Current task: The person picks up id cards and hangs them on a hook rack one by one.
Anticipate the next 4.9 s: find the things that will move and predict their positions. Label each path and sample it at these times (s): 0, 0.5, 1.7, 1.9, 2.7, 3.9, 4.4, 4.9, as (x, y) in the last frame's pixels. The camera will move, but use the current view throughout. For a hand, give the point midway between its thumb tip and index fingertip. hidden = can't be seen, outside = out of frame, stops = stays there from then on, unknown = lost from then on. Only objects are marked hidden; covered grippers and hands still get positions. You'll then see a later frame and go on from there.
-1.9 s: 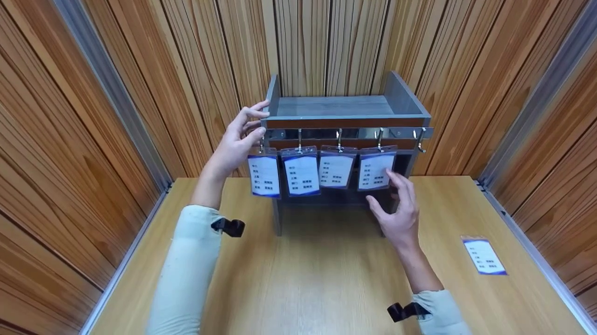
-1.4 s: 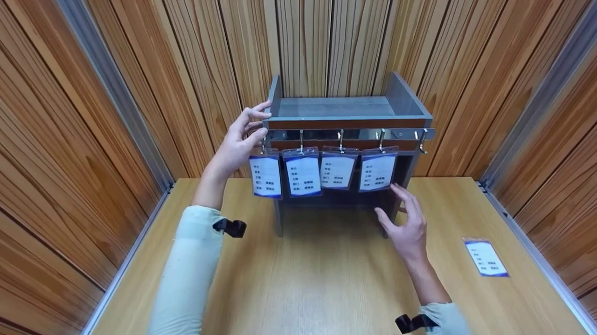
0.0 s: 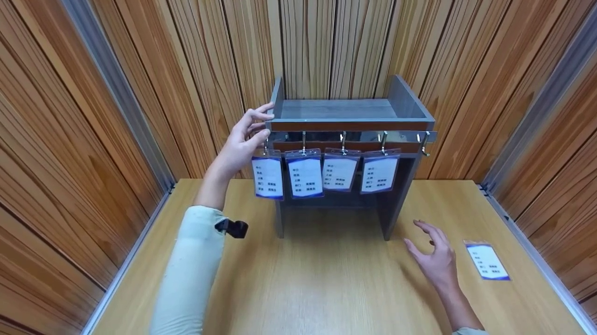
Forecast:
white and blue ID card in clear holder: (487, 261) (487, 261) (487, 261) (487, 261) (485, 258) (481, 256) (480, 254) (477, 252)
right hand: (415, 232) (434, 236) (472, 237) (473, 239) (476, 250) (476, 253) (479, 253) (475, 249)

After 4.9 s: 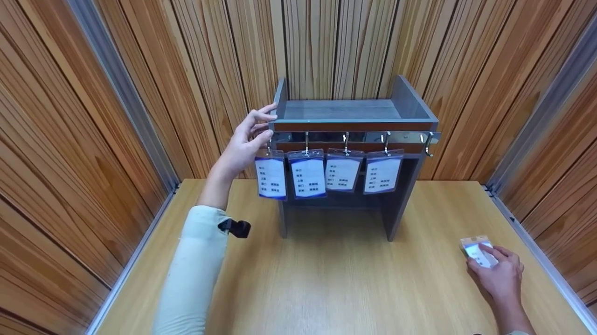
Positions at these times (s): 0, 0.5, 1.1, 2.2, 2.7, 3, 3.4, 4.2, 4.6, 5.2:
white and blue ID card in clear holder: (481, 253) (469, 248) (452, 245) (433, 230) (432, 218) (435, 207) (438, 197) (445, 182) (445, 180) (437, 176)
right hand: (480, 251) (468, 246) (451, 245) (429, 232) (429, 219) (431, 208) (434, 198) (440, 179) (441, 177) (435, 174)

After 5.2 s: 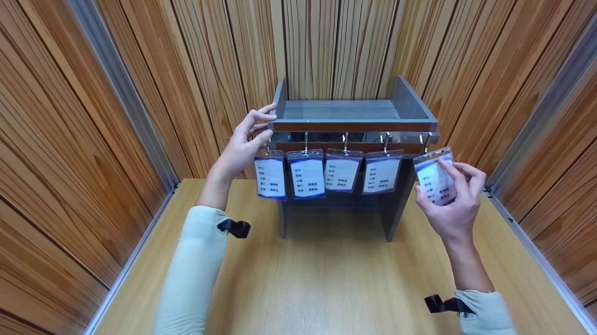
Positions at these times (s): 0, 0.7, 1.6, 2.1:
white and blue ID card in clear holder: (437, 177) (434, 177) (427, 176) (422, 175)

